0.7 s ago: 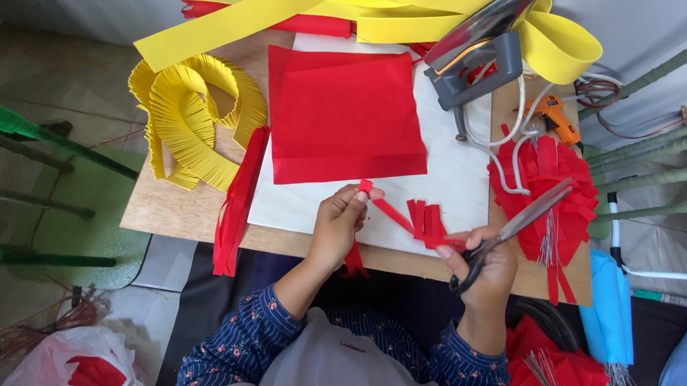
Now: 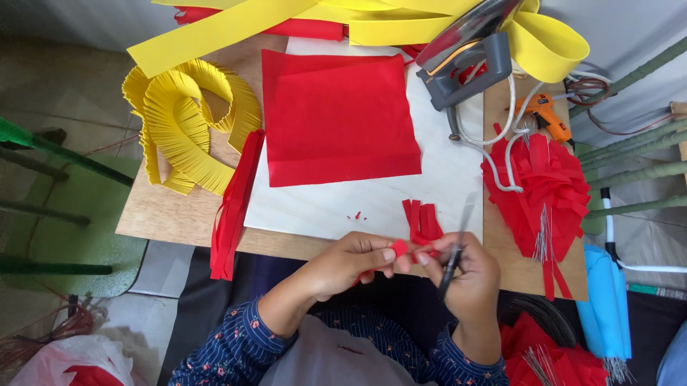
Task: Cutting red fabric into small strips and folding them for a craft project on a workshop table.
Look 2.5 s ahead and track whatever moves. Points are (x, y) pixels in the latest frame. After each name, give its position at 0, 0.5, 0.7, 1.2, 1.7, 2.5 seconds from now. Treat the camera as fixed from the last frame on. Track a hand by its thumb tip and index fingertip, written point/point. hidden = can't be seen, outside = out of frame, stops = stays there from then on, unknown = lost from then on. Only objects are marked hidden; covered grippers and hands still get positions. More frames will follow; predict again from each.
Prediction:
black-handled scissors: (455, 255) (411, 262) (419, 267) (391, 285) (388, 294) (456, 248)
long narrow red fabric strip: (401, 249) (374, 256) (370, 273) (372, 266) (375, 235) (401, 255)
left hand: (397, 253)/(410, 267) (386, 233)/(405, 242) (385, 255)/(389, 274) (380, 252)/(396, 259) (365, 220)/(385, 217) (392, 266)/(408, 261)
right hand: (419, 256)/(432, 247) (395, 278)/(405, 273) (399, 278)/(407, 271) (386, 294)/(396, 288) (372, 310)/(393, 307) (413, 247)/(434, 251)

